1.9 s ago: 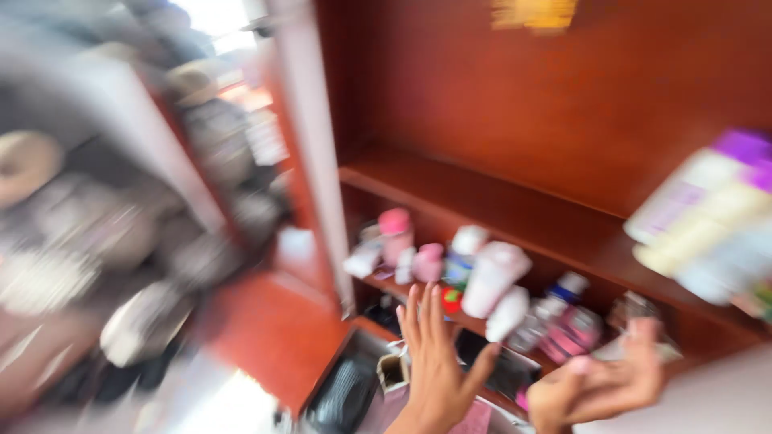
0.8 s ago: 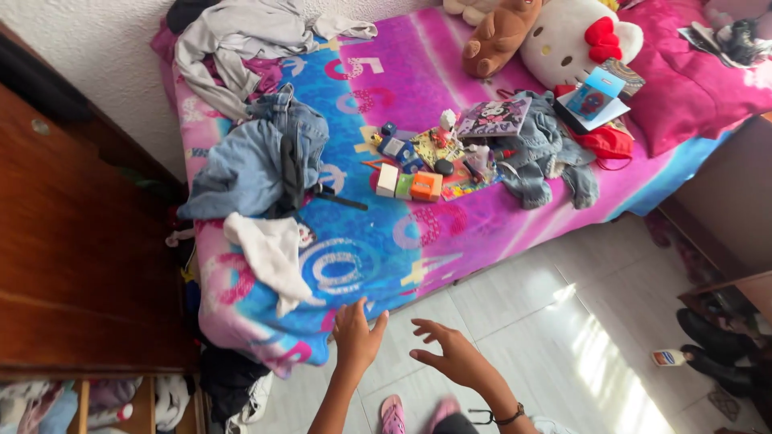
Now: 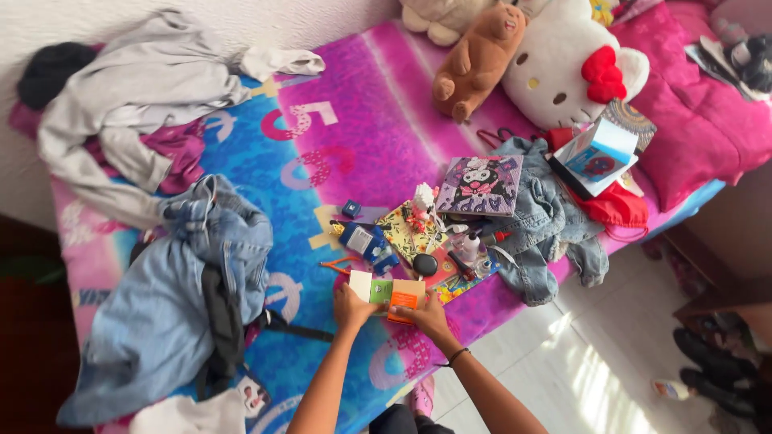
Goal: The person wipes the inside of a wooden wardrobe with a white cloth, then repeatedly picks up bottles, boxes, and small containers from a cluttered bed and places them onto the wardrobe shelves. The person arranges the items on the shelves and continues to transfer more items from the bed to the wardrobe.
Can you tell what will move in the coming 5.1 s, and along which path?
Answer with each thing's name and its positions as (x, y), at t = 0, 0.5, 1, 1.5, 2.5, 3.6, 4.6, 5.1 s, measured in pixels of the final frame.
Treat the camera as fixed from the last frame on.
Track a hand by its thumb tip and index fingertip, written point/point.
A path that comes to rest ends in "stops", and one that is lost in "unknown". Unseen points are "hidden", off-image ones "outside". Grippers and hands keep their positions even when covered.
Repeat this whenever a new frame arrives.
cream white box: (359, 286) (399, 293) (521, 375) outside outside hidden hidden hidden
green carton: (380, 292) hidden hidden hidden hidden outside hidden hidden
tan cardboard box: (409, 291) (428, 293) (530, 371) outside hidden hidden hidden hidden
orange box: (403, 305) (431, 308) (566, 397) outside hidden hidden hidden hidden
left hand: (388, 306)/(350, 288) (403, 296)/(398, 296) (477, 335)/(472, 338) outside outside outside unknown
right hand: (392, 310)/(424, 288) (418, 306)/(421, 298) (549, 382)/(525, 360) outside unknown

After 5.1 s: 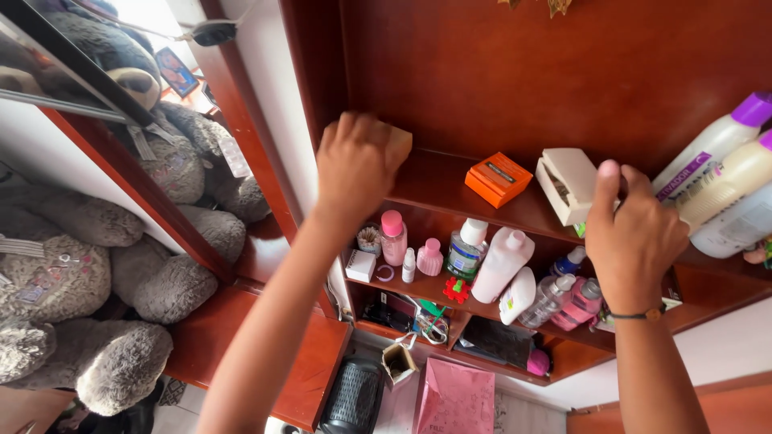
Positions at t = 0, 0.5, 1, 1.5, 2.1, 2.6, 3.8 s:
cream white box: (568, 184) (568, 191) (581, 183) (523, 185) (544, 185) stops
green carton: (581, 227) (591, 221) (601, 214) (611, 208) stops
orange box: (498, 180) (498, 180) (503, 179) (445, 176) (401, 150) (384, 245) (391, 327)
left hand: (397, 139)/(385, 145) (363, 187)/(375, 146) (521, 214)/(506, 160) (414, 169)/(448, 174) (362, 196)/(384, 188) (355, 245)/(390, 224) (373, 322)/(393, 294)
right hand: (612, 168)/(617, 176) (546, 201)/(584, 184) (589, 188)/(609, 174) (512, 197)/(537, 177) (392, 181)/(397, 129) (363, 292)/(387, 215) (363, 347)/(361, 299)

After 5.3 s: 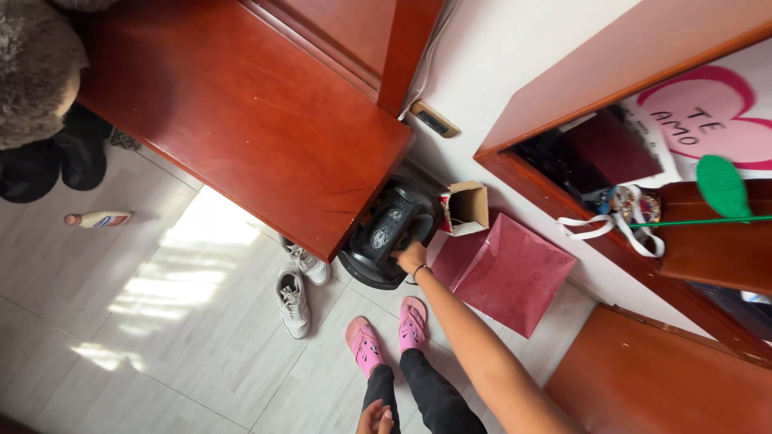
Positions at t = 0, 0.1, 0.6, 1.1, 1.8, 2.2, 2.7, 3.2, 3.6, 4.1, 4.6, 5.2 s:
right hand: (389, 254)/(402, 242) (393, 254)/(405, 236) (378, 381)/(369, 382) outside unknown

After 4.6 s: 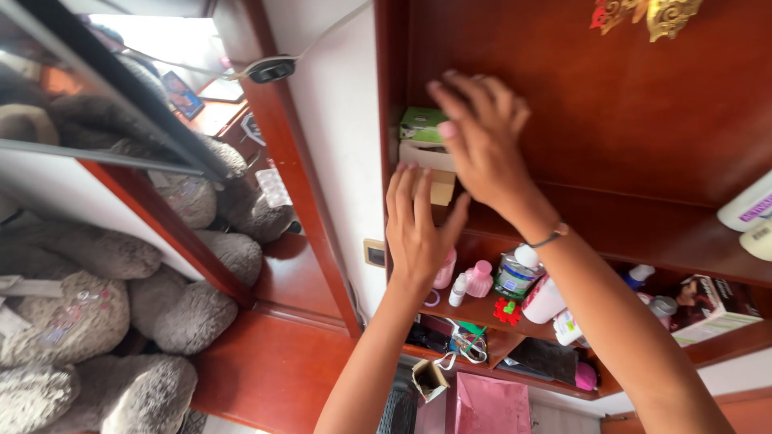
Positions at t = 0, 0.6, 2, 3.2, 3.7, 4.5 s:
left hand: (458, 195)/(428, 175) outside outside outside outside outside
right hand: (446, 126)/(433, 93) outside/(541, 371) outside outside outside outside

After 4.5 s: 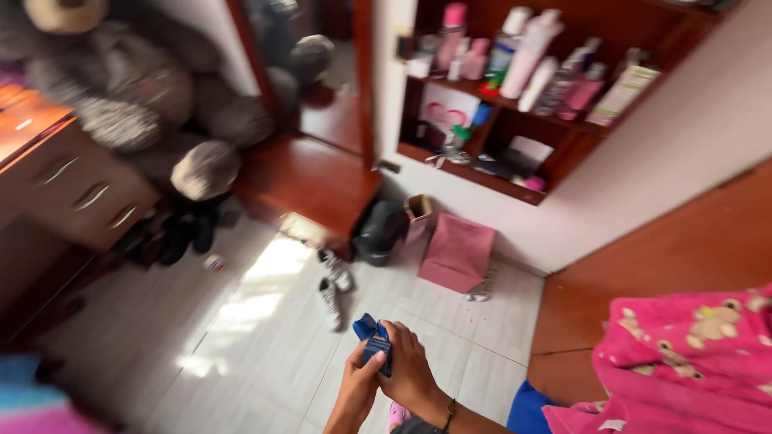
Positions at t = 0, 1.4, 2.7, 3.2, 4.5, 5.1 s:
blue deodorant stick: (382, 333) outside outside stops
blue deodorant stick: (365, 328) (411, 82) (440, 30) outside outside outside
small dark blue box: (376, 353) (410, 24) outside outside outside outside
left hand: (382, 352)/(388, 341) (409, 78)/(417, 89) (436, 17)/(442, 27) outside outside outside
right hand: (374, 364)/(383, 321) outside outside outside outside outside

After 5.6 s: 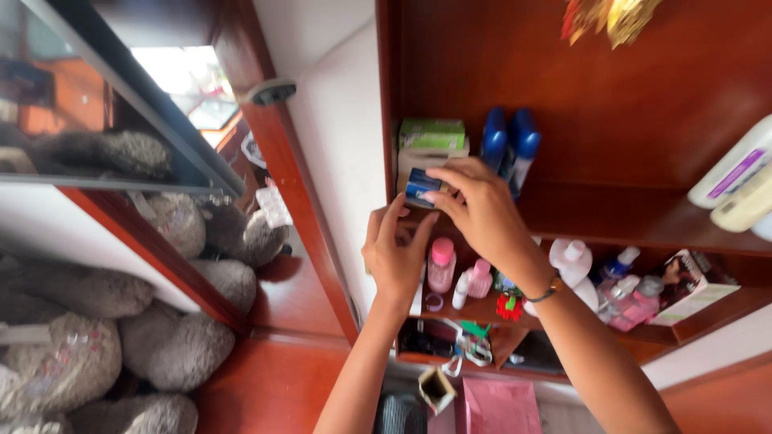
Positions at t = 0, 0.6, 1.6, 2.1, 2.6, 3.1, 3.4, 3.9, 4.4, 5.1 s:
small dark blue box: (423, 188) (433, 109) hidden hidden hidden hidden hidden hidden hidden hidden
left hand: (432, 213)/(402, 194) (438, 213)/(432, 204) outside/(363, 428) outside outside outside outside outside outside outside
right hand: (430, 189)/(427, 166) (439, 106)/(435, 90) (415, 396)/(414, 371) outside outside outside outside outside outside outside

